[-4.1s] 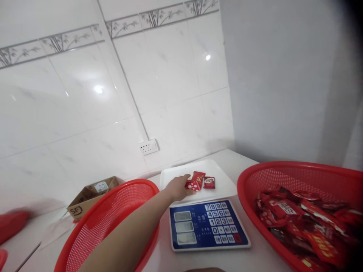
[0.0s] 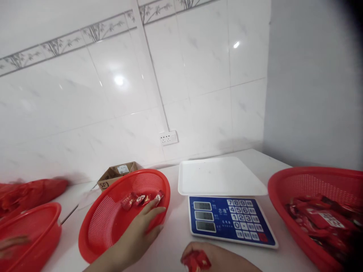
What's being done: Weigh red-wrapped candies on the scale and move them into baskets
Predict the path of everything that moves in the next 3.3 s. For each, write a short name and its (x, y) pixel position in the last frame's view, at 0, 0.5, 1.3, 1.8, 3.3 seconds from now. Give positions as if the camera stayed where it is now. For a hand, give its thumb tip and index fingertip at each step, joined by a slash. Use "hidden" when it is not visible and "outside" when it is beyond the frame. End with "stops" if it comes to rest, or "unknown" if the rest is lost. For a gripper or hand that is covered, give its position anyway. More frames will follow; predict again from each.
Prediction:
red candy with white dots: (189, 262) (204, 213) (204, 170) stops
orange-red candy with gold print: (202, 261) (218, 221) (209, 218) (212, 217) (206, 179)
left hand: (160, 223)/(167, 209) (208, 223)/(209, 209) (201, 195)/(197, 185) (204, 207)/(204, 214) (202, 185)/(201, 171)
right hand: outside/(184, 256) (209, 229)/(201, 196) (203, 227)/(196, 206) (201, 218)/(200, 197) (223, 198)/(207, 191)

